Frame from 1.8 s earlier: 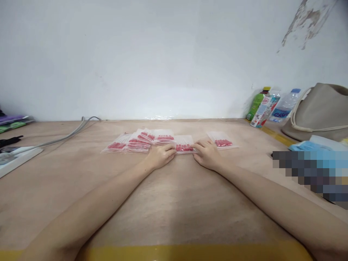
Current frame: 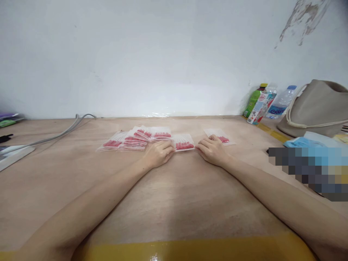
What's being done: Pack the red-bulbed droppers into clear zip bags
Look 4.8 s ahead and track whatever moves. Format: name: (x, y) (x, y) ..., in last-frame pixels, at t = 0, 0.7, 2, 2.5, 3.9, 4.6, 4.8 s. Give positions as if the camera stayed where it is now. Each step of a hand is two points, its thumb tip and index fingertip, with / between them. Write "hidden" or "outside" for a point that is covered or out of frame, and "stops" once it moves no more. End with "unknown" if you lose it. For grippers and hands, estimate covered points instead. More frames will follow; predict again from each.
clear zip bag of red droppers: (184, 143) (184, 141) (216, 135) stops
clear zip bag of red droppers: (162, 133) (162, 133) (181, 138) (183, 139) (178, 137) (184, 139) (184, 139)
left hand: (174, 151)/(174, 152) (173, 148)/(174, 138) (170, 144)/(174, 132) (175, 148)/(177, 146) (174, 145)/(173, 148) (174, 146)/(173, 148) (176, 147)/(177, 143)
right hand: (198, 147)/(198, 148) (198, 144)/(194, 144) (190, 142)/(189, 143) (191, 143)/(191, 144) (180, 143)/(183, 146) (195, 143)/(198, 144) (193, 143)/(193, 142)

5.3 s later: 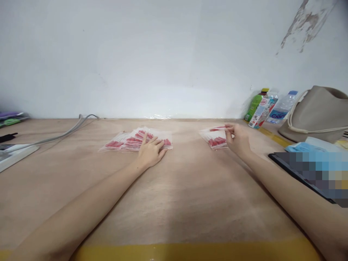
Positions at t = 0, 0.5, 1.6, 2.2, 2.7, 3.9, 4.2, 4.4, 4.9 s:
clear zip bag of red droppers: (217, 130) (214, 137) (219, 137) stops
clear zip bag of red droppers: (164, 140) (184, 142) (180, 141) (182, 141) (182, 140) (181, 141) (186, 139) (182, 140) (196, 132)
left hand: (166, 149)/(166, 145) (180, 151)/(184, 142) (170, 147)/(170, 149) (180, 146)/(181, 147) (183, 145)/(183, 146) (173, 145)/(175, 142) (159, 146)/(162, 144) (162, 144)/(164, 139) (152, 146)/(156, 138)
right hand: (226, 131)/(224, 131) (210, 150)/(212, 143) (190, 145)/(192, 147) (187, 146)/(190, 148) (187, 147)/(189, 148) (191, 146)/(191, 148) (199, 142)/(199, 144) (193, 145)/(190, 144) (204, 135)/(201, 136)

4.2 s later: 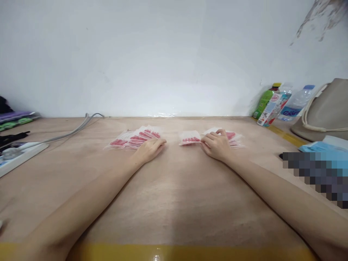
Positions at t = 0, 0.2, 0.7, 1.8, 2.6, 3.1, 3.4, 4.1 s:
clear zip bag of red droppers: (190, 138) (186, 139) (201, 130) (220, 139) stops
clear zip bag of red droppers: (152, 133) (150, 131) (154, 134) (182, 141) stops
left hand: (163, 144)/(166, 143) (166, 142)/(168, 137) (156, 144)/(159, 137) (177, 150)/(179, 143) (185, 148)/(186, 148) (181, 147)/(178, 150) (174, 147)/(172, 149) (175, 148)/(176, 147)
right hand: (204, 141)/(204, 143) (198, 144)/(195, 143) (209, 134)/(206, 135) (190, 146)/(190, 148) (189, 147)/(189, 148) (192, 145)/(192, 147) (194, 144)/(195, 146) (189, 148)/(190, 148)

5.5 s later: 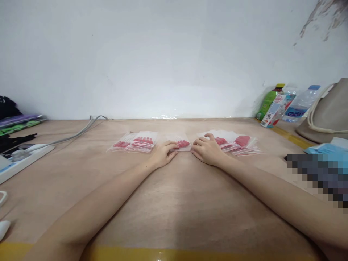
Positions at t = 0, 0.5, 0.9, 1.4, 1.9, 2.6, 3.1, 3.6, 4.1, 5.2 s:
clear zip bag of red droppers: (182, 143) (184, 144) (184, 144) (184, 143) (184, 144) (183, 145) (211, 134) (210, 137) (221, 138) (221, 138)
clear zip bag of red droppers: (144, 138) (144, 138) (144, 138) (144, 138) (144, 138) (144, 138) (142, 137) (162, 142) (181, 144) (182, 145)
left hand: (177, 152)/(180, 148) (177, 152)/(179, 150) (184, 153)/(184, 152) (186, 151)/(188, 152) (178, 151)/(178, 151) (175, 153)/(173, 155) (162, 142)/(151, 135) (175, 151)/(167, 143) (176, 152)/(179, 147) (182, 152)/(185, 152)
right hand: (193, 150)/(192, 150) (192, 149)/(193, 151) (192, 150)/(192, 152) (191, 149)/(191, 151) (195, 149)/(195, 151) (193, 150)/(191, 151) (224, 136)/(220, 135) (207, 145)/(206, 146) (191, 152)/(188, 150) (190, 150)/(190, 152)

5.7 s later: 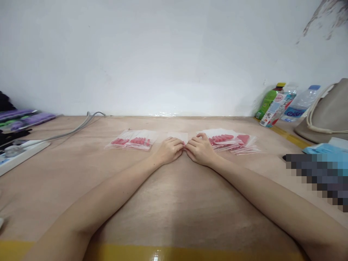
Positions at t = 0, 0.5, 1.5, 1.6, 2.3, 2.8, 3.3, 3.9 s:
clear zip bag of red droppers: (181, 140) (180, 142) (183, 140) (189, 136) (212, 136) stops
clear zip bag of red droppers: (141, 138) (141, 138) (141, 138) (144, 137) (181, 146) (179, 142) stops
left hand: (183, 148)/(184, 150) (175, 147)/(174, 149) (159, 140)/(151, 134) (155, 141)/(144, 138) (182, 150)/(179, 144) (173, 153)/(179, 147) (175, 151)/(178, 147) (183, 151)/(186, 148)
right hand: (186, 147)/(186, 149) (189, 147)/(190, 150) (195, 143)/(190, 144) (201, 139)/(195, 141) (191, 156)/(193, 149) (186, 152)/(183, 146) (190, 147)/(189, 150) (190, 146)/(191, 148)

